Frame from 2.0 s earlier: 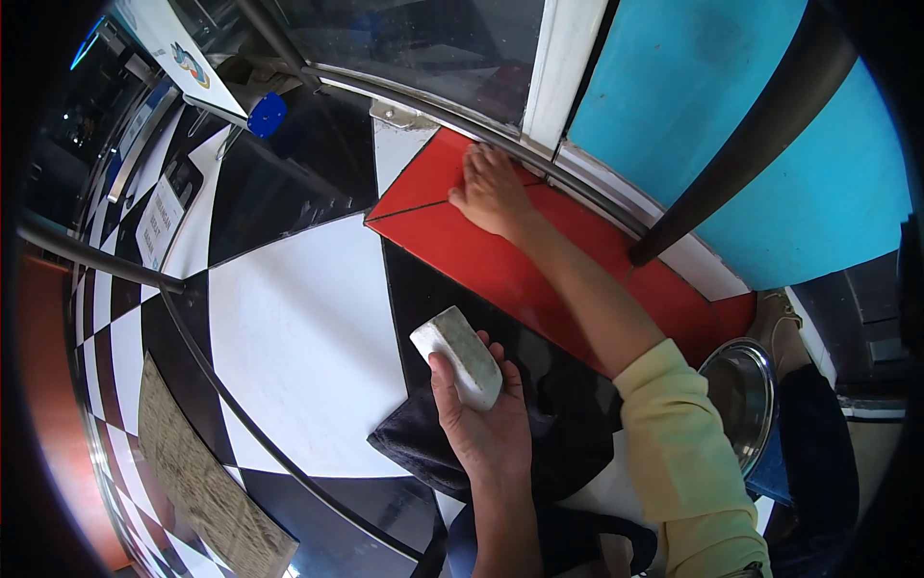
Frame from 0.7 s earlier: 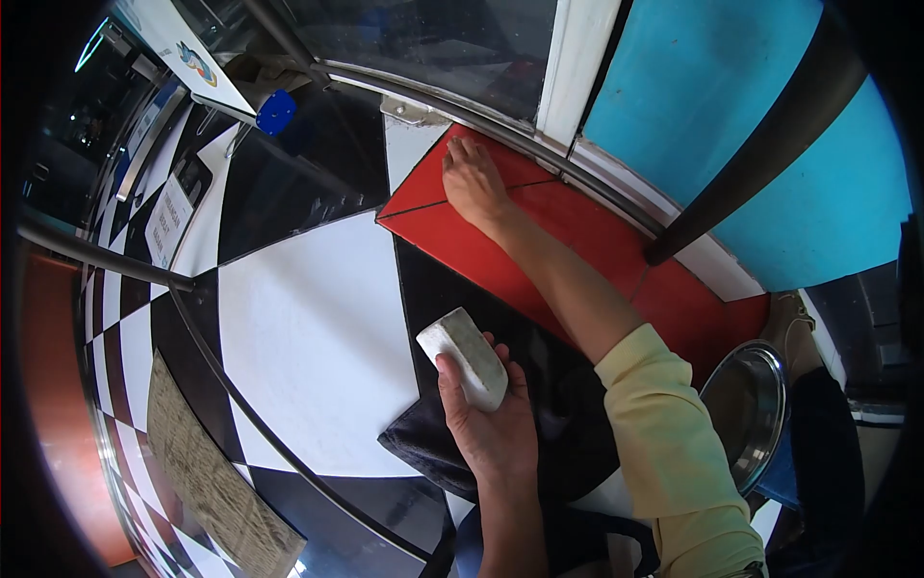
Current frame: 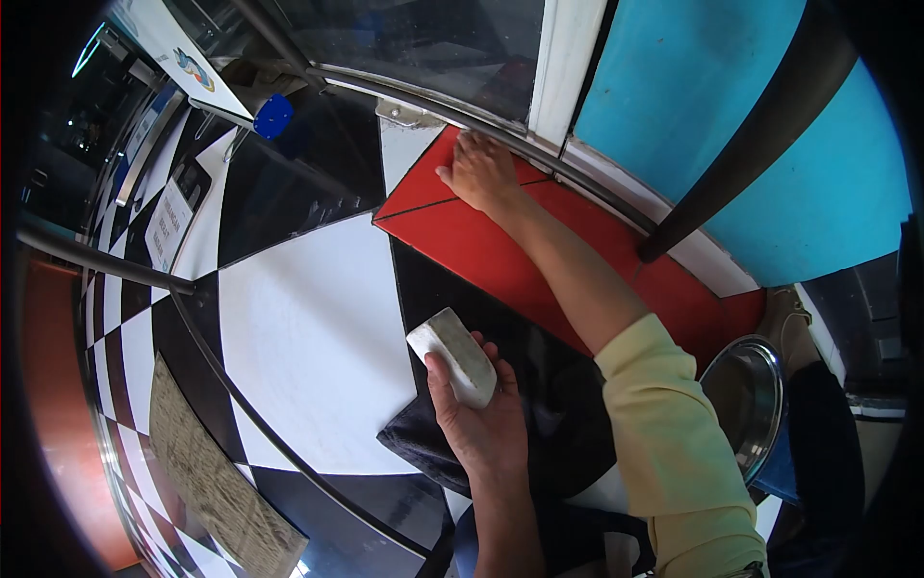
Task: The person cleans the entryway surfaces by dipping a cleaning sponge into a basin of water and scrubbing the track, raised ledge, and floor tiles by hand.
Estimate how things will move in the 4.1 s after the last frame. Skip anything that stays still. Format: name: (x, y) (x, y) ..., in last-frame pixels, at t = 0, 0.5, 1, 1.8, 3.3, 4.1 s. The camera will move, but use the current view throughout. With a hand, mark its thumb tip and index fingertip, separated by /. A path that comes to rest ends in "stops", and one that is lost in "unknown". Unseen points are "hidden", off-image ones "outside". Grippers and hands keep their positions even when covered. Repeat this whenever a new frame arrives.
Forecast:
small crumpled white scrap: (465, 134) (458, 162) (451, 194) (443, 130) (442, 133) (424, 199)
right hand: (441, 169)/(463, 147) (499, 198)/(509, 164) (472, 227)/(454, 199) (436, 163)/(438, 136) (441, 151)/(440, 142) (442, 221)/(429, 197)

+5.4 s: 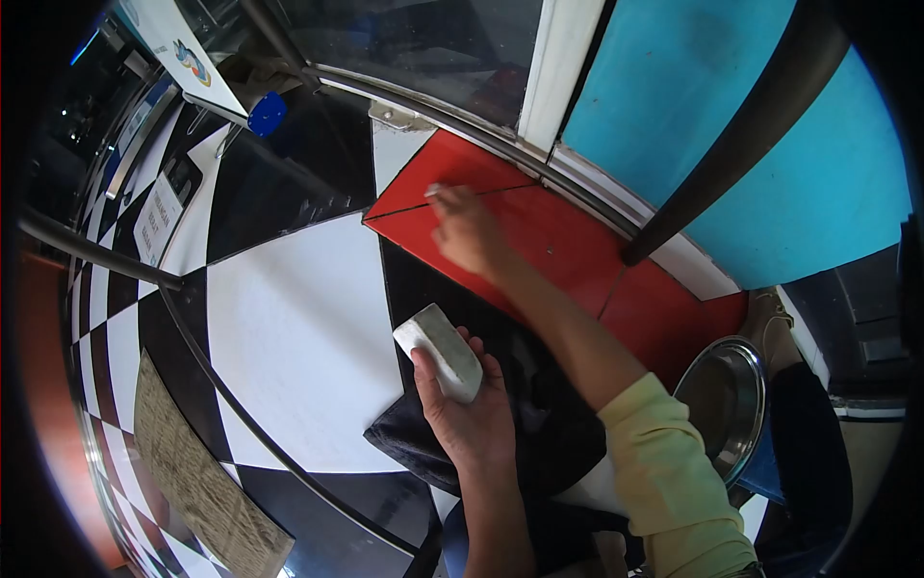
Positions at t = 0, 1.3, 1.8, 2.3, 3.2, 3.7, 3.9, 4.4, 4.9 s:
white sponge block: (439, 351) (411, 363) (410, 362) (415, 360) (416, 358) (417, 356) (425, 355) (552, 353) (700, 478)
small crumpled white scrap: (433, 191) (392, 232) (537, 225) (530, 281) (542, 295) stops
left hand: (407, 357)/(434, 334) (381, 372)/(401, 346) (381, 368)/(401, 344) (384, 367)/(403, 342) (386, 367)/(402, 342) (389, 361)/(403, 337) (400, 359)/(411, 337) (553, 350)/(543, 352) (685, 503)/(660, 473)
right hand: (439, 224)/(431, 195) (401, 272)/(392, 239) (536, 264)/(536, 230) (537, 330)/(531, 287) (587, 240)/(586, 231) (594, 272)/(588, 258) (685, 353)/(688, 344) (700, 425)/(712, 394) (728, 450)/(732, 417)

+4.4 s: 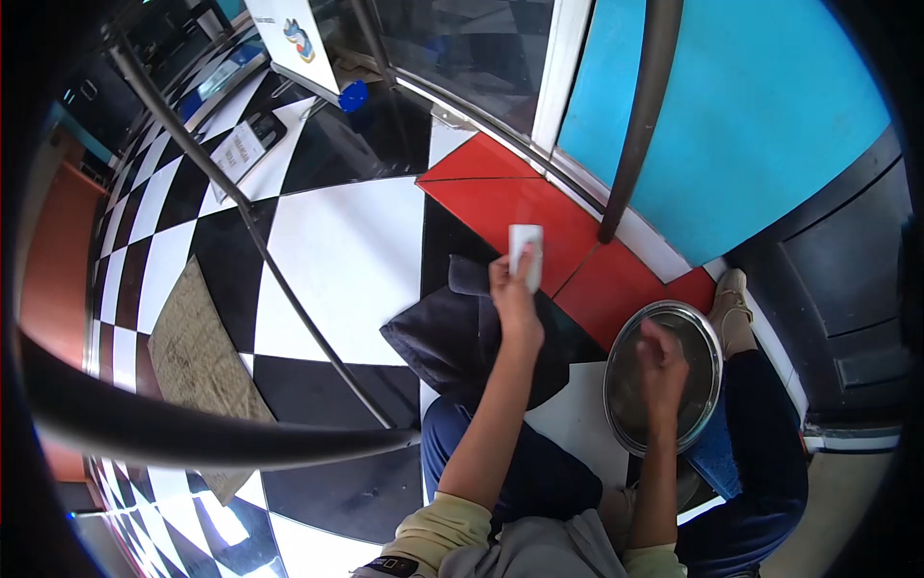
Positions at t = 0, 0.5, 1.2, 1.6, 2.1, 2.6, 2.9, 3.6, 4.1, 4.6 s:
white sponge block: (525, 254) (633, 367) (645, 383) (660, 379) (491, 237) (371, 185) (352, 205) (351, 217) (359, 201) (356, 212)
left hand: (525, 249)/(520, 256) (621, 387)/(594, 343) (326, 427)/(319, 426) (335, 349)/(326, 339) (344, 348)/(331, 332) (350, 343)/(331, 326) stops
right hand: (640, 344)/(650, 320) (654, 343)/(659, 324) (644, 386)/(664, 359) (662, 388)/(678, 354) (502, 241)/(508, 226) (369, 186)/(377, 172) (358, 206)/(351, 194) (360, 220)/(352, 210) (366, 204)/(356, 196) (366, 215)/(359, 207)

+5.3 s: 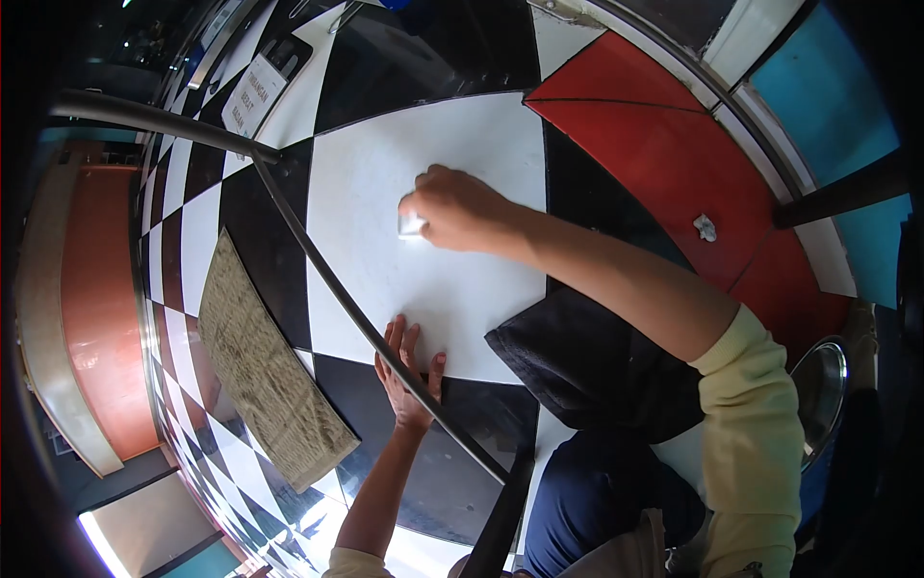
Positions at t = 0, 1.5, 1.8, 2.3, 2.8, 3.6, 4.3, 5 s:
white sponge block: (411, 224) (443, 161) (438, 170) (447, 286) (447, 335) (443, 330) (445, 309) (448, 347)
right hand: (431, 218)/(412, 214) (455, 160)/(440, 143) (449, 180)/(433, 166) (473, 289)/(452, 281) (469, 330)/(444, 328) (468, 327)/(458, 332) (466, 310)/(451, 308) (473, 346)/(453, 335)

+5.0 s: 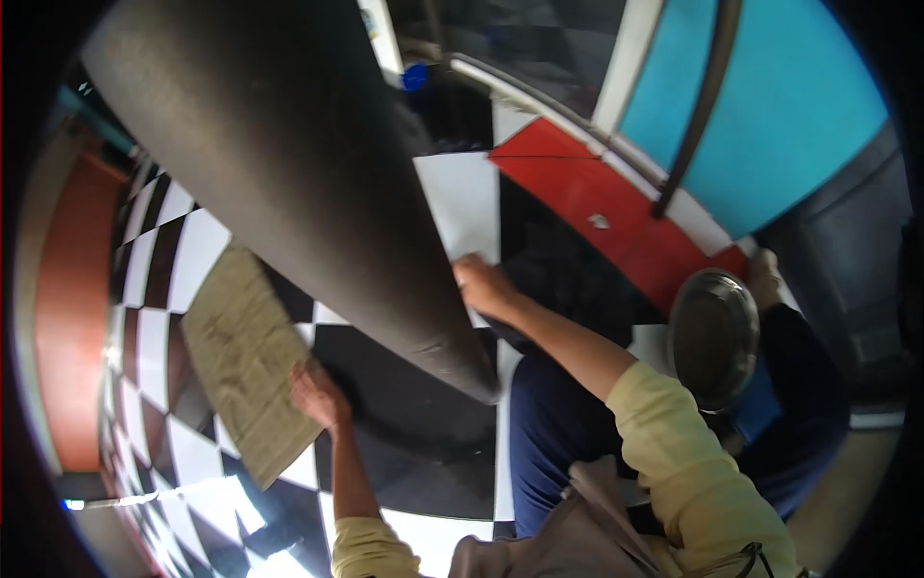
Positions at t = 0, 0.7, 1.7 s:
white sponge block: (439, 285) (440, 310) (418, 309)
right hand: (454, 287)/(443, 275) (455, 318)/(434, 303) (440, 306)/(419, 291)

